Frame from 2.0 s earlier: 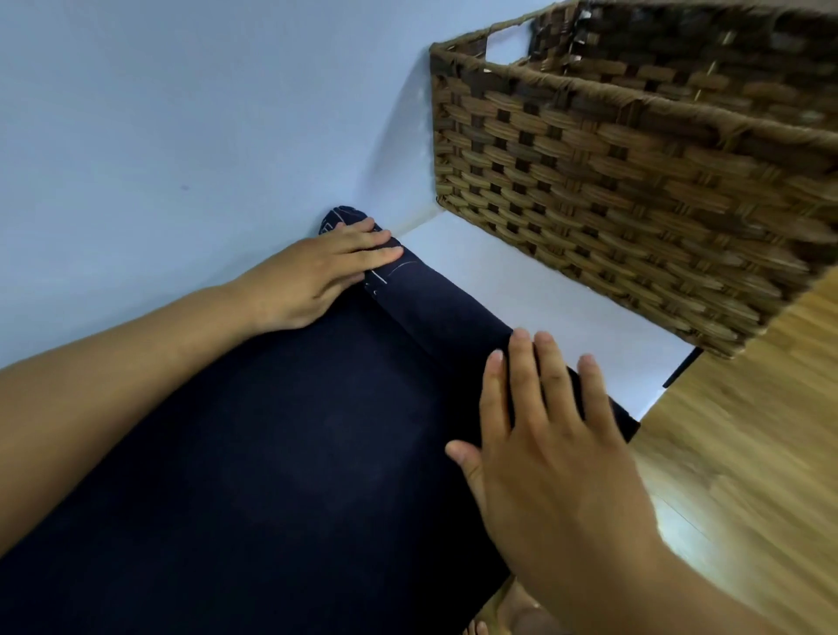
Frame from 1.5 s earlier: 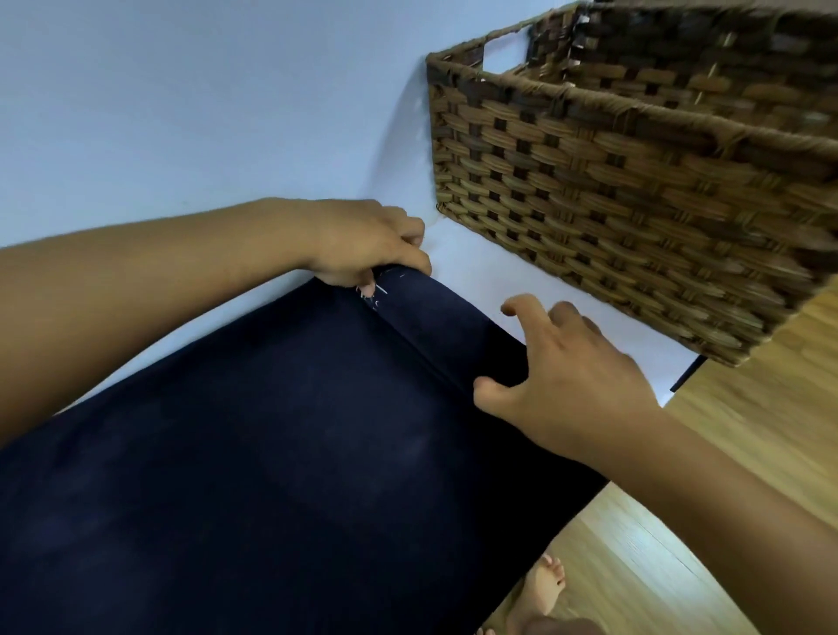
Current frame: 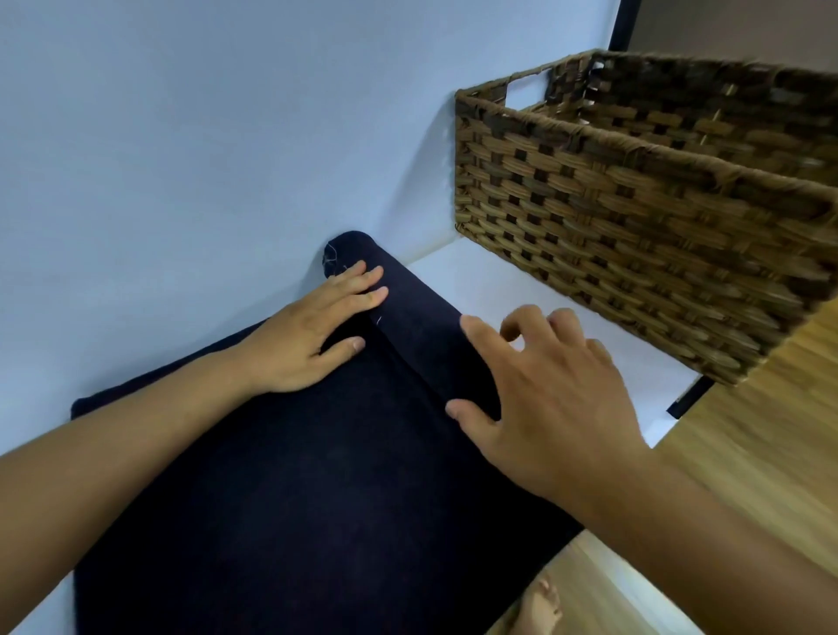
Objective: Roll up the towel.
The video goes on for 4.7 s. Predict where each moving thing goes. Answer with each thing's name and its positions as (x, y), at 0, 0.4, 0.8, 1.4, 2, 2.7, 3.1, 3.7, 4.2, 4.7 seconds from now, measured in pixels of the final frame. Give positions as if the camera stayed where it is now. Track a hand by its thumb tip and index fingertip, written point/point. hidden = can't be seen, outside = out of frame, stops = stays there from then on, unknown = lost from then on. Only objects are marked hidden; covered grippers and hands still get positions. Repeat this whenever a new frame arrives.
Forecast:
dark navy towel: (340, 445) (381, 429) (408, 410) (386, 404) (425, 403) (435, 407) (437, 417) (471, 402) (454, 401) (484, 384)
left hand: (360, 333)/(383, 293) (462, 268)/(474, 281) (484, 255)/(504, 257) (379, 335)/(413, 295) (494, 266)/(496, 288) (463, 294)/(493, 266) (412, 344)/(436, 300) (483, 283)/(499, 256) (439, 305)/(458, 276) (468, 316)/(479, 266)
right hand: (448, 401)/(471, 313) (486, 376)/(506, 298) (528, 359)/(541, 288) (424, 499)/(455, 397) (502, 366)/(524, 285) (498, 390)/(523, 321) (480, 405)/(514, 286) (534, 369)/(556, 284) (489, 396)/(498, 299) (526, 370)/(546, 287)

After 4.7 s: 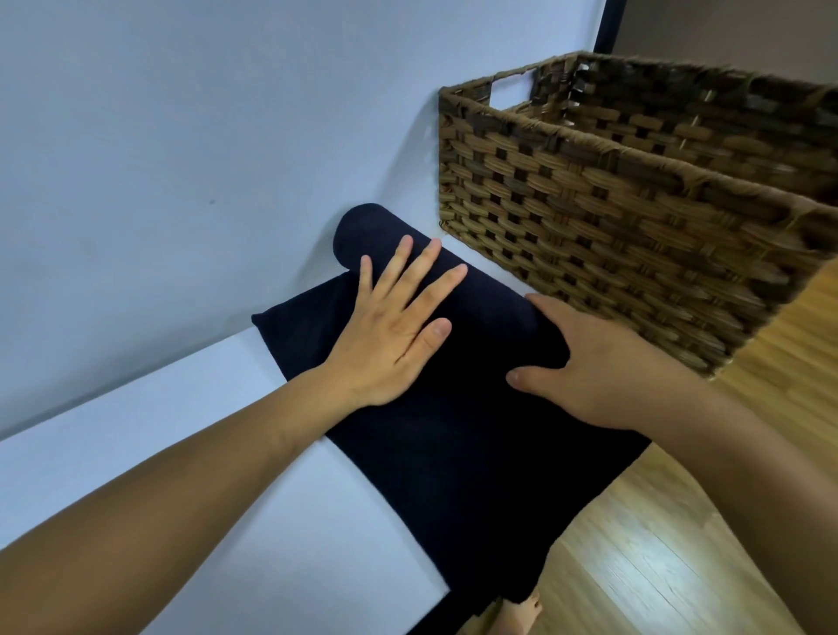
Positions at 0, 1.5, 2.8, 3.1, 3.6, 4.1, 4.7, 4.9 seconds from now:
dark navy towel: (458, 380) (488, 346) (506, 299) (510, 283) (519, 275) (516, 272) (522, 274) (518, 268)
left hand: (444, 312)/(457, 263) (443, 258)/(464, 243) (436, 274)/(474, 216) (438, 264)/(460, 211) (437, 249)/(467, 197) (440, 269)/(468, 201) (479, 243)/(512, 212) (476, 210)/(488, 210)
right hand: (499, 367)/(522, 285) (523, 390)/(552, 285) (551, 375)/(567, 283) (591, 356)/(574, 283) (614, 338)/(574, 289) (580, 352)/(560, 304) (573, 346)/(565, 270) (569, 345)/(560, 276)

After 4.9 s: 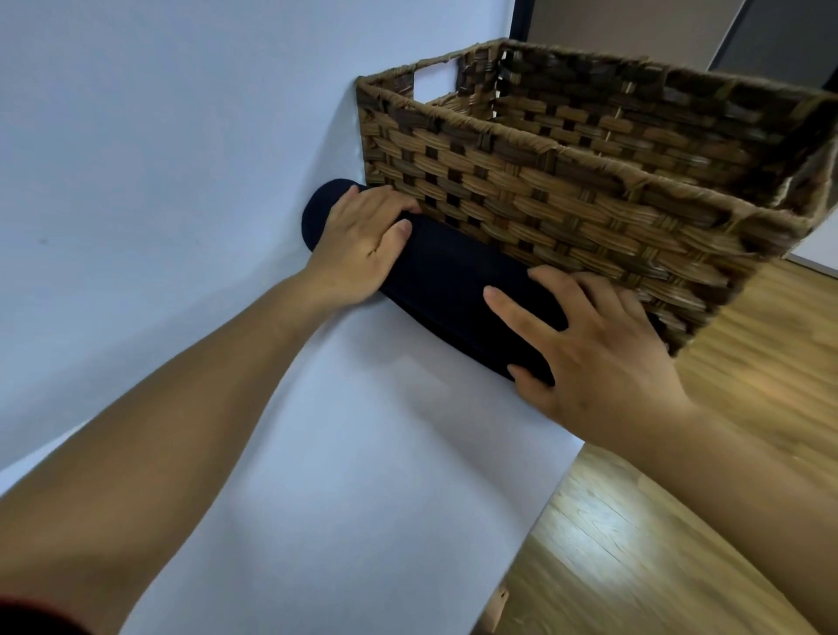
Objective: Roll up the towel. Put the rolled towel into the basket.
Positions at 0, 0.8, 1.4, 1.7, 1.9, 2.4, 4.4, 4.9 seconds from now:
dark navy towel: (456, 281) (465, 288) (484, 302) stops
left hand: (404, 222)/(416, 218) (432, 212)/(374, 187) (544, 282)/(484, 236) outside/(643, 608) outside outside outside unknown
right hand: (520, 366)/(503, 292) (528, 372)/(522, 301) (574, 442)/(573, 374) (587, 609)/(567, 540) (577, 634)/(564, 621) (507, 540)/(495, 539) (599, 556)/(594, 545) unknown

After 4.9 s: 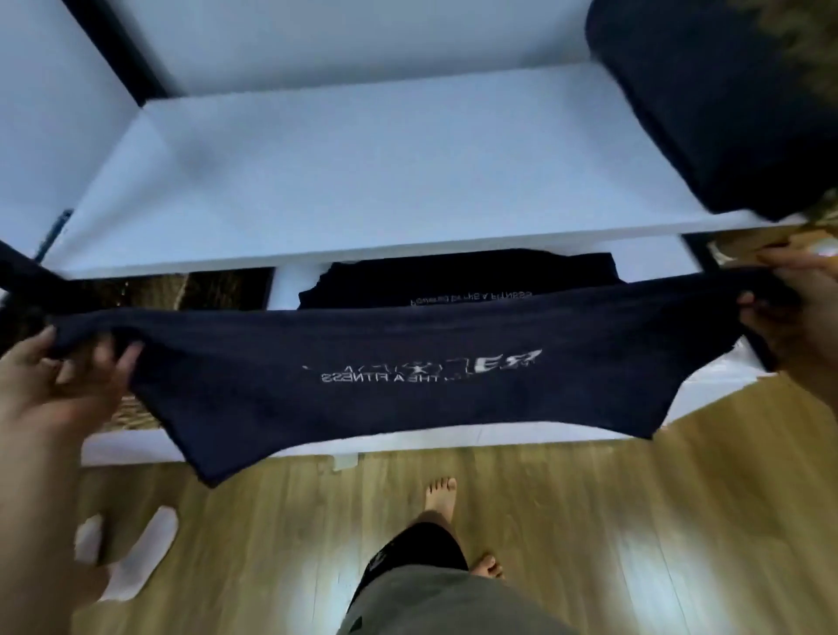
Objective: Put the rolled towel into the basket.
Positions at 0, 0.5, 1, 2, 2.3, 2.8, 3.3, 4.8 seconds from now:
dark navy towel with white logo: (427, 245) (402, 135) (387, 198) (356, 168) (348, 163) (435, 165) (456, 147) (457, 158)

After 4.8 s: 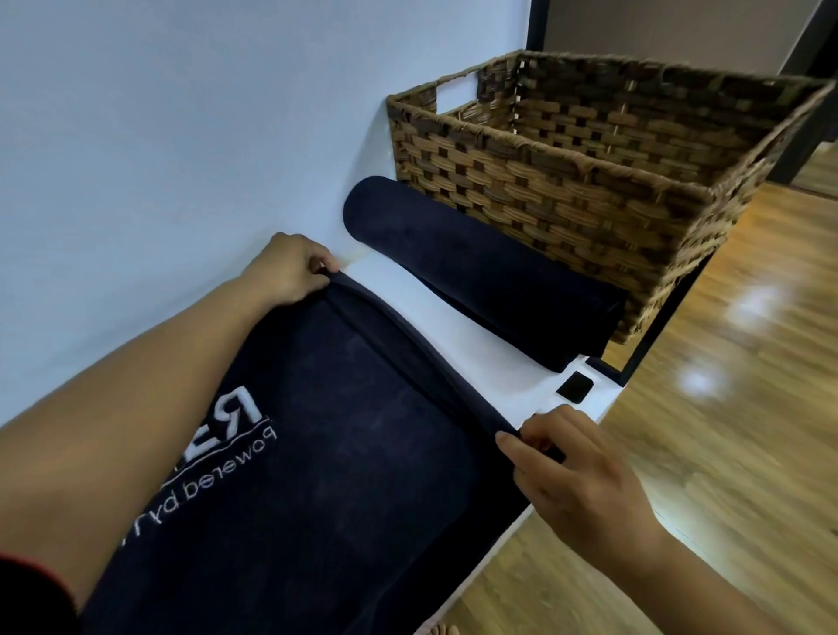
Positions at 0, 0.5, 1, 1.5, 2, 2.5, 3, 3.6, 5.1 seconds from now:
dark navy towel with white logo: (308, 465) (295, 461) (285, 453) (315, 415) (326, 396) (340, 375) (351, 388) (334, 402) (314, 419)
left hand: (322, 279)/(331, 272) (325, 275)/(346, 271) (297, 292)/(321, 280) (331, 275)/(292, 284) (339, 297)/(336, 297) (326, 279)/(341, 290) (340, 269)/(345, 265) (337, 281)/(345, 286) (310, 298)/(332, 285)
right hand: (523, 441)/(510, 430) (524, 426)/(525, 411) (529, 438)/(511, 438) (487, 397)/(473, 391) (479, 408)/(486, 386) (477, 416)/(487, 398) (529, 386)/(516, 389) (506, 402)/(509, 392) (491, 415)/(479, 418)

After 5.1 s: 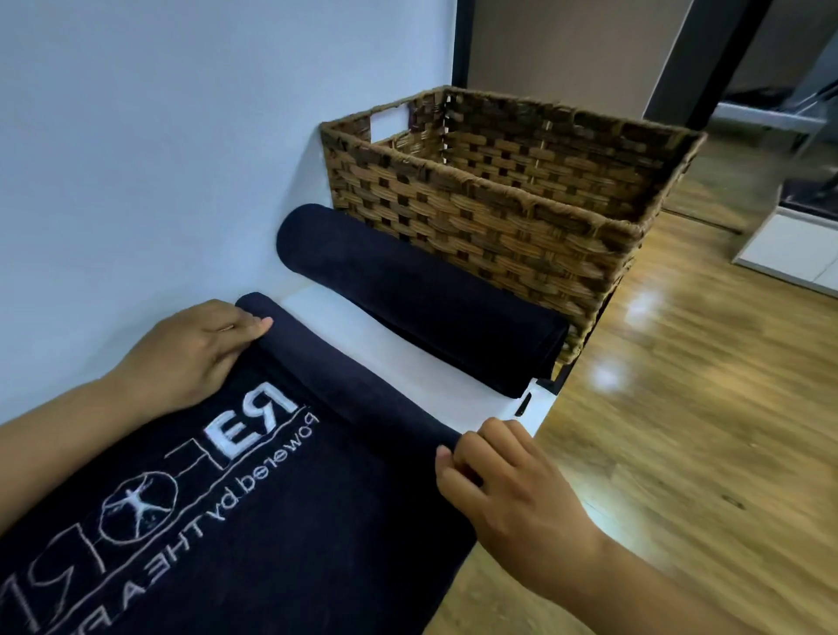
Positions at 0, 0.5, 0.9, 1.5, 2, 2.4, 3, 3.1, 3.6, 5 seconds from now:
dark navy towel with white logo: (262, 484) (266, 473) (289, 459) (302, 444) (255, 478) (254, 480) (277, 463) (277, 463) (277, 465) hidden
left hand: (245, 341)/(270, 325) (282, 326)/(286, 314) (273, 342)/(320, 347) (282, 323)/(310, 315) (243, 370)/(259, 354) (261, 353)/(315, 327) (276, 349)/(324, 320) (262, 357)/(311, 324) (262, 360)/(305, 340) unknown
right hand: (461, 456)/(446, 458) (444, 469)/(457, 442) (433, 479)/(454, 435) (444, 455)/(458, 426) (426, 500)/(429, 516) (416, 492)/(432, 434) (435, 474)/(447, 407) (431, 483)/(442, 411) (423, 503)/(419, 441) unknown

